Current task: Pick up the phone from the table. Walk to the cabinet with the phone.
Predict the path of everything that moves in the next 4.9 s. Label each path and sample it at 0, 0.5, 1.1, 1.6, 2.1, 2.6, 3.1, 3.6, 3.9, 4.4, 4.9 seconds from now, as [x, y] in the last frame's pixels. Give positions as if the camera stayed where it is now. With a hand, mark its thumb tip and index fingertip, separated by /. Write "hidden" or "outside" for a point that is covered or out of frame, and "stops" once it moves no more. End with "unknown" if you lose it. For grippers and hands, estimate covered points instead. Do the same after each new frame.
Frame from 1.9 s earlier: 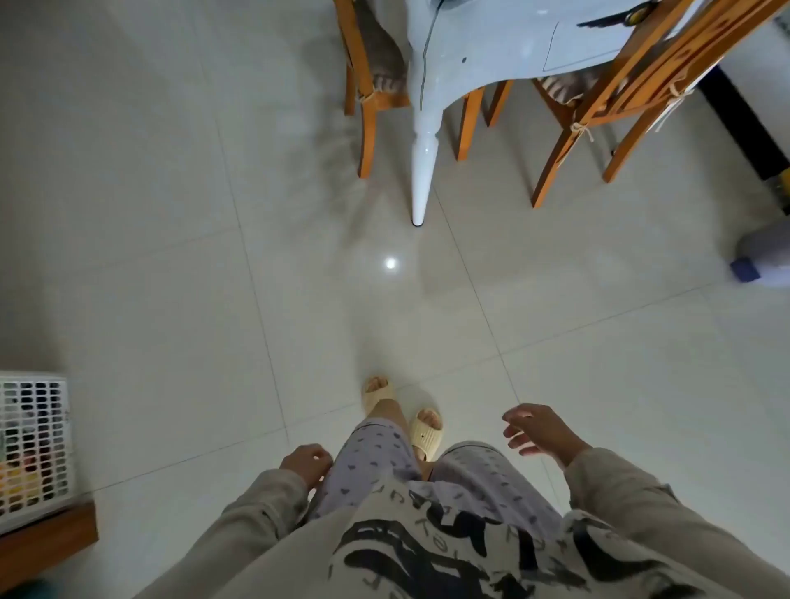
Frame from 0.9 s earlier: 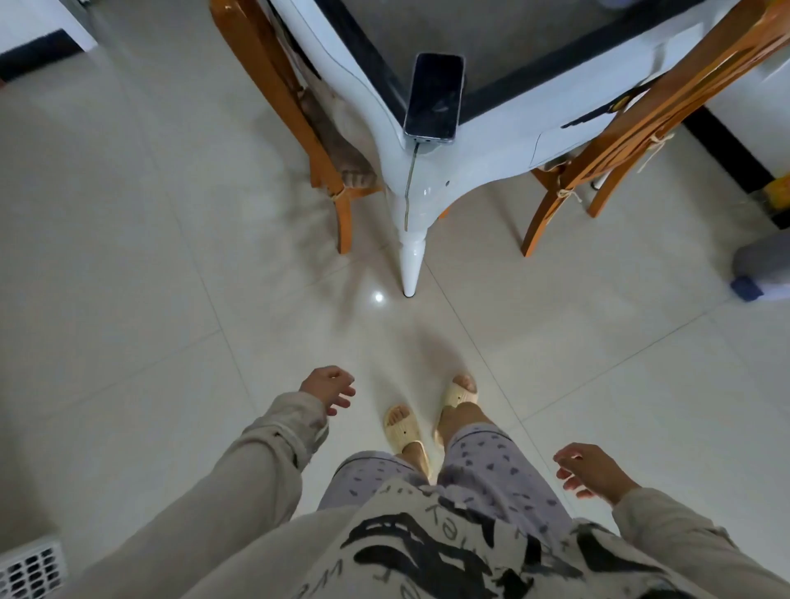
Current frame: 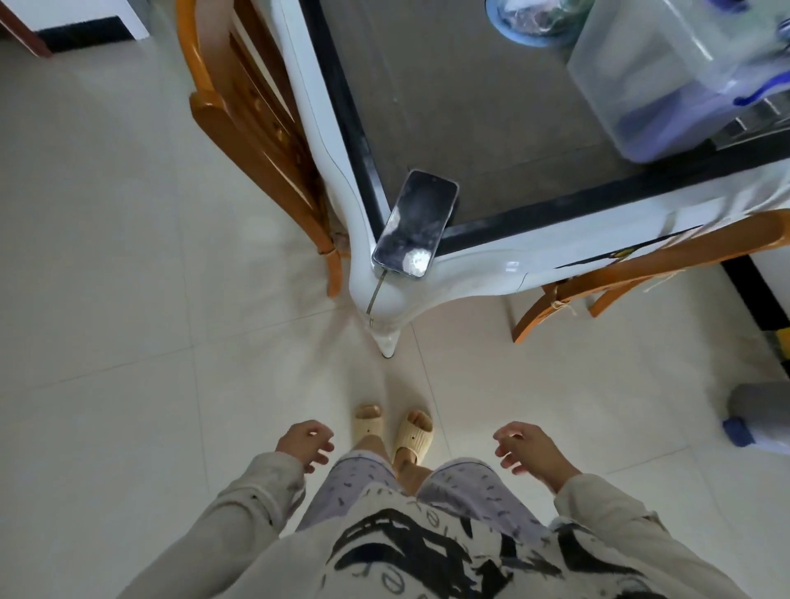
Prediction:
smartphone: [416, 224] [420, 220] [408, 226] [381, 354] [315, 413] [351, 402] [484, 537] outside outside outside outside
left hand: [327, 436]/[333, 441] [407, 227]/[376, 230] [411, 233]/[393, 239] [368, 369]/[367, 360] [307, 419]/[297, 414] [344, 403]/[338, 386] [473, 533]/[472, 533] outside outside outside outside
right hand: [504, 438]/[494, 442] [500, 434]/[494, 439] [509, 446]/[505, 453] [507, 444]/[501, 452] [517, 439]/[510, 444] outside outside outside outside outside outside

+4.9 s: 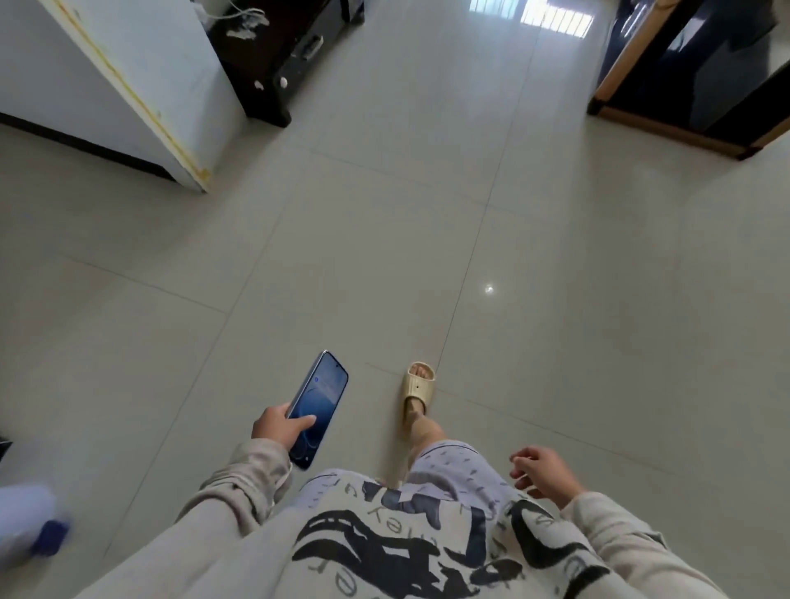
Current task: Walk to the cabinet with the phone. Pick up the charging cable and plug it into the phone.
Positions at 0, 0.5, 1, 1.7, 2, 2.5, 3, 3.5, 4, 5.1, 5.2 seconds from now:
smartphone: [317, 406] [328, 303] [344, 154] [356, 41] [351, 50] outside outside outside outside [274, 31] [274, 32]
left hand: [311, 419]/[303, 420] [327, 309]/[320, 320] [341, 155]/[336, 164] [357, 53]/[356, 41] [356, 49]/[353, 60] outside outside outside outside [274, 27]/[278, 34] [274, 28]/[277, 36]
right hand: [518, 461]/[509, 463] [499, 250]/[492, 258] [506, 168]/[499, 178] [481, 23]/[478, 23] outside outside outside outside outside outside outside

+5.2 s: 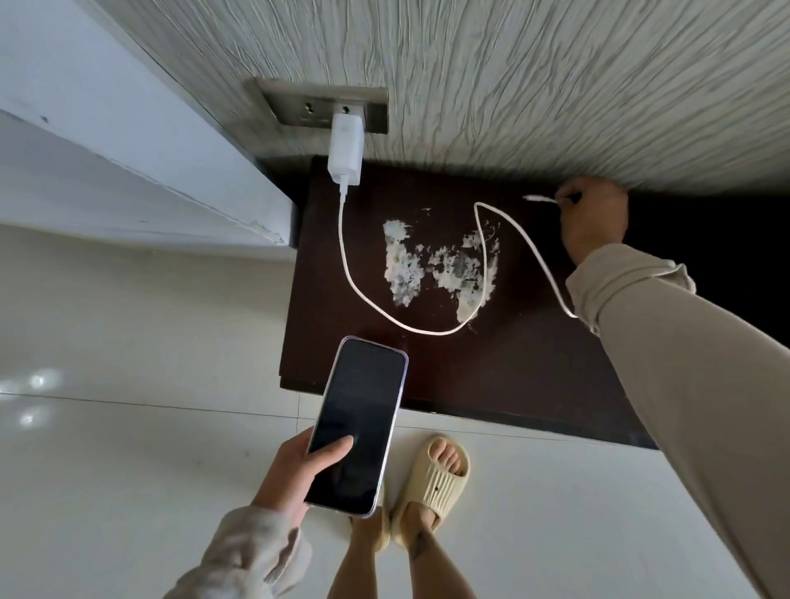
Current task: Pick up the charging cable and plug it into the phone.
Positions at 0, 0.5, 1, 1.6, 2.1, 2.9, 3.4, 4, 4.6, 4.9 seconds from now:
smartphone: [357, 426] [359, 437] [396, 387] [417, 408] [436, 368] [457, 326] [480, 305] [474, 331] [463, 341] [445, 358]
white charging cable: [481, 247] [460, 303] [524, 369] [535, 372] [551, 369] [542, 363] [445, 540] [428, 572] [438, 544] [437, 532]
left hand: [350, 439]/[359, 430] [355, 454]/[364, 440] [406, 393]/[411, 414] [429, 397]/[447, 435] [457, 376]/[448, 387] [467, 375]/[471, 357] [369, 286]/[485, 298] [378, 315]/[460, 320] [383, 333]/[449, 343] [394, 341]/[435, 364]
right hand: [565, 196]/[559, 190] [598, 253]/[599, 248] [514, 554]/outside [518, 547]/outside [524, 537]/[491, 595] [464, 530]/[434, 593] outside outside outside [461, 586]/[459, 594]

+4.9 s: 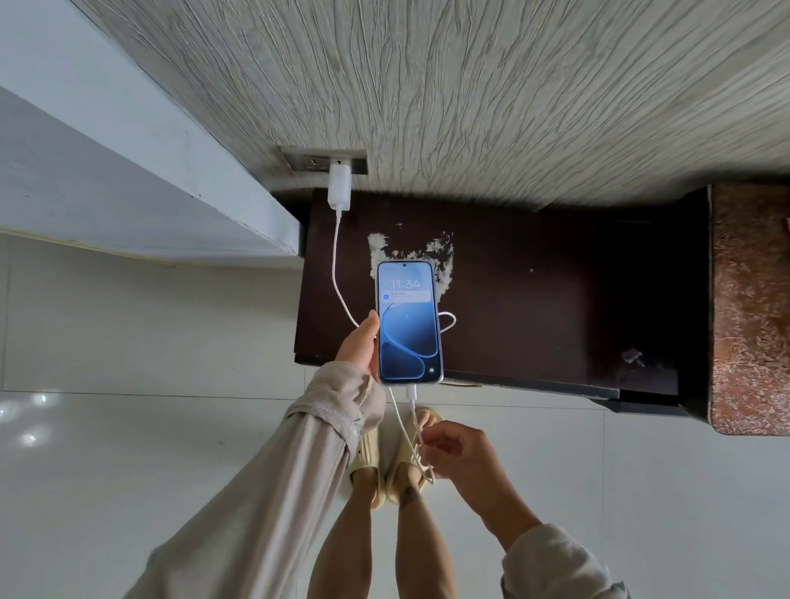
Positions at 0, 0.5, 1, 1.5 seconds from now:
white charging cable: [406, 426] [410, 390] [402, 385] [401, 382]
left hand: [375, 312]/[402, 325] [382, 304]/[399, 319] [385, 293]/[391, 310] [387, 301]/[389, 312]
right hand: [420, 452]/[415, 445] [416, 413]/[409, 407] [404, 405]/[400, 398] [409, 401]/[398, 396]

